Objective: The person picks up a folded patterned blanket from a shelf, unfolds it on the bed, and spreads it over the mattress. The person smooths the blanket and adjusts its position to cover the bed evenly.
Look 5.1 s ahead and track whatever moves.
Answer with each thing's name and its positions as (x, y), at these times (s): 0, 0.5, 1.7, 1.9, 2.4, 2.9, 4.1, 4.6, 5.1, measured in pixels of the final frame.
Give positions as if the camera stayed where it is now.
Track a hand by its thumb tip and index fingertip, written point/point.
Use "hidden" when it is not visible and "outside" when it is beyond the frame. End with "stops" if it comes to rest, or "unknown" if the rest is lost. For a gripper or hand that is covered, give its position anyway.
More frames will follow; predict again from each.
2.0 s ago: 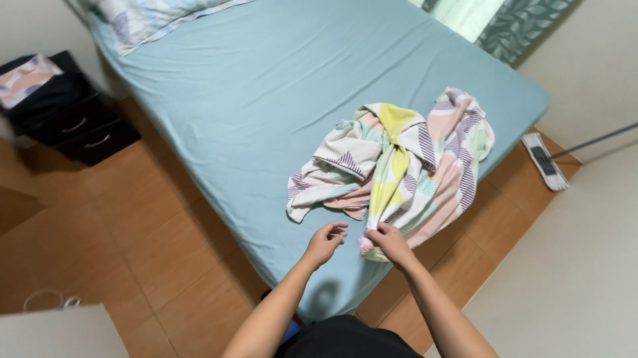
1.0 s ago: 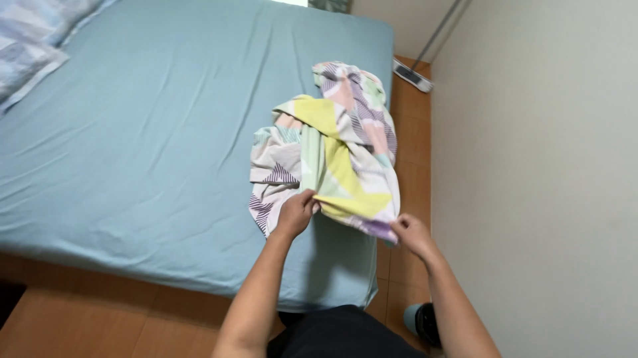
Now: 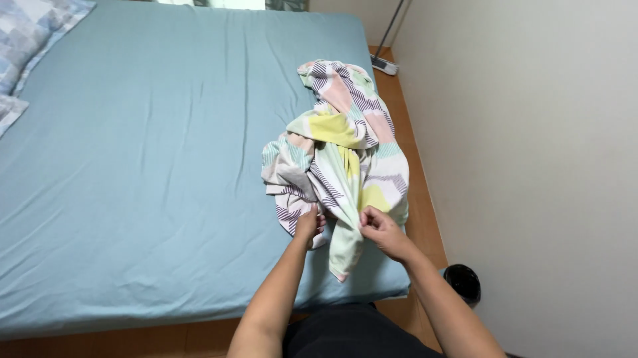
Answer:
pastel zigzag-patterned blanket: (341, 154) (332, 158) (294, 161) (294, 165) (276, 179) (235, 205) (193, 224) (161, 202) (280, 190)
left hand: (316, 204)/(323, 214) (298, 183)/(300, 182) (251, 228)/(258, 198) (256, 215)/(263, 208) (192, 211)/(201, 205) (143, 282)/(160, 271) (99, 191)/(101, 187) outside/(1, 143) (99, 203)/(108, 191)
right hand: (359, 227)/(364, 224) (408, 240)/(410, 238) (274, 269)/(271, 255) (280, 279)/(282, 259) (229, 281)/(231, 280) (192, 276)/(200, 269) (154, 328)/(149, 324) (94, 270)/(92, 273) (141, 294)/(144, 289)

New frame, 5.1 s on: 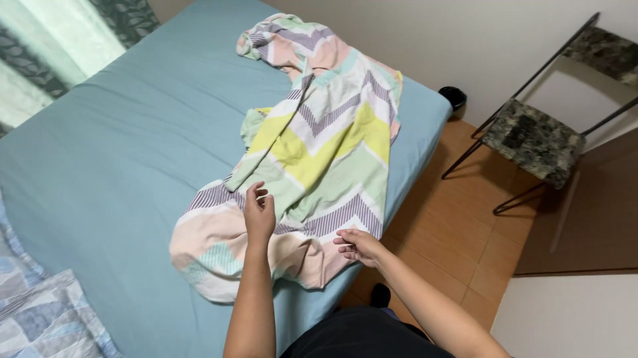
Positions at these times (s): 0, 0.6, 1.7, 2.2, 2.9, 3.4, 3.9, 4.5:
pastel zigzag-patterned blanket: (309, 159) (309, 159) (309, 159) (309, 159) (309, 159) (298, 160) (308, 142) (316, 141)
left hand: (269, 196)/(264, 186) (393, 157)/(388, 147) (452, 75)/(445, 72) (425, 72)/(416, 73) (428, 65)/(419, 67) (431, 76)/(420, 77) (442, 79)/(430, 71) (460, 99)/(456, 98)
right hand: (343, 232)/(337, 233) (432, 192)/(424, 194) (479, 83)/(470, 86) (440, 65)/(436, 70) (409, 71)/(406, 77) (404, 73)/(403, 76) (439, 70)/(439, 72) (461, 97)/(460, 99)

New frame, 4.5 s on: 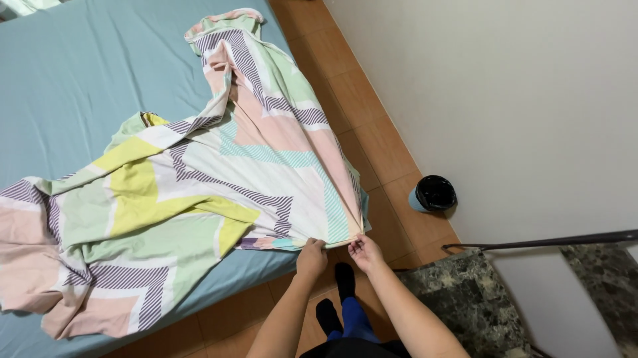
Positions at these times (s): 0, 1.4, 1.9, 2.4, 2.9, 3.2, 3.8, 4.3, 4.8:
pastel zigzag-patterned blanket: (199, 189) (181, 177) stops
left hand: (324, 251)/(325, 245) (304, 196)/(297, 182) (314, 109)/(305, 102) (353, 44)/(341, 42) (345, 0)/(336, 1) outside outside outside outside
right hand: (359, 234)/(358, 236) (329, 186)/(326, 185) (326, 110)/(322, 111) (372, 50)/(365, 52) (378, 18)/(371, 21) outside outside outside outside

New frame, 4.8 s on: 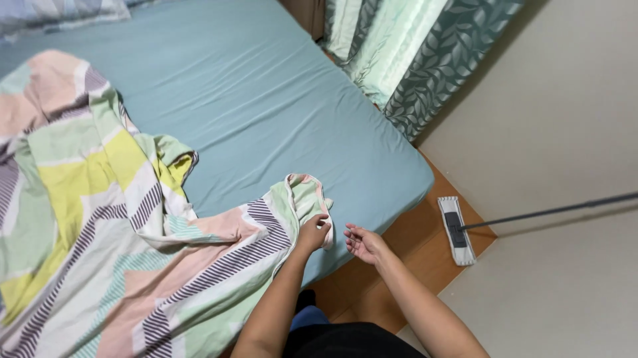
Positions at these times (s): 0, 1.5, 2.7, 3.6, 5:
pastel zigzag-patterned blanket: (115, 229) (112, 283) (216, 235) (244, 180) (238, 175)
left hand: (330, 226)/(327, 217) (310, 221)/(306, 215) (368, 172)/(364, 168) (369, 149)/(361, 151) (396, 144)/(392, 148)
right hand: (354, 230)/(348, 227) (283, 197)/(277, 206) (353, 154)/(347, 161) (376, 149)/(364, 150) (347, 93)/(349, 92)

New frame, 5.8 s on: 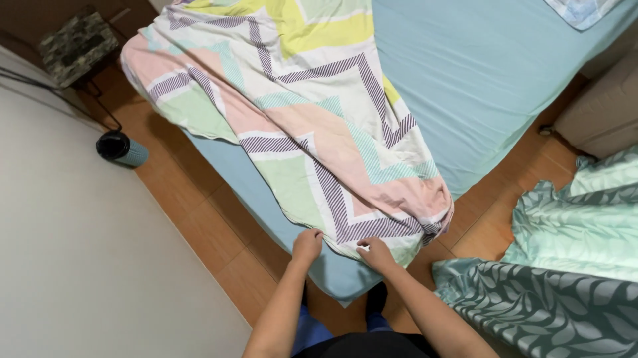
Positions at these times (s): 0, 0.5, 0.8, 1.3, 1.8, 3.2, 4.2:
pastel zigzag-patterned blanket: (299, 104) (299, 104) (279, 101) (280, 121) (294, 124) (321, 107) (321, 107)
left hand: (322, 234)/(322, 234) (289, 234)/(296, 226) (292, 237)/(297, 235) (280, 270)/(282, 264) (264, 291)/(263, 287) (506, 242)/(498, 239) (542, 132)/(522, 133)
right hand: (358, 249)/(360, 244) (347, 267)/(349, 261) (353, 275)/(357, 272) (340, 299)/(345, 296) (336, 303)/(332, 303) (532, 240)/(520, 242) (587, 114)/(572, 123)

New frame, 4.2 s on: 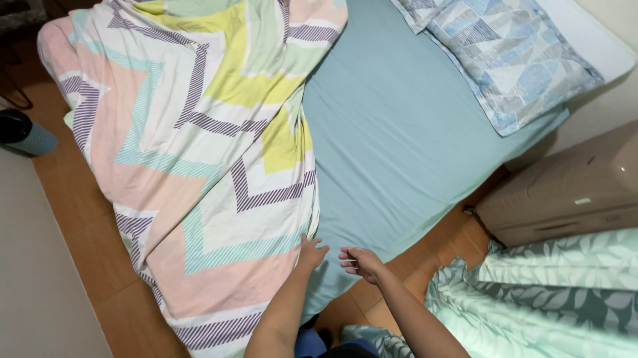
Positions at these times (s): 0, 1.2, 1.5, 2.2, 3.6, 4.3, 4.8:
pastel zigzag-patterned blanket: (199, 144) (291, 107) (296, 127) (269, 101) (252, 109) (274, 98) (295, 103)
left hand: (328, 246)/(320, 239) (353, 200)/(353, 193) (366, 242)/(366, 236) (348, 169)/(341, 157) (371, 148)/(361, 151) (401, 171)/(395, 172) (408, 159)/(402, 159)
right hand: (350, 247)/(342, 250) (377, 128)/(364, 137) (403, 142)/(396, 145) (360, 151)/(355, 150) (368, 166)/(369, 162) (404, 146)/(395, 148) (450, 120)/(451, 120)

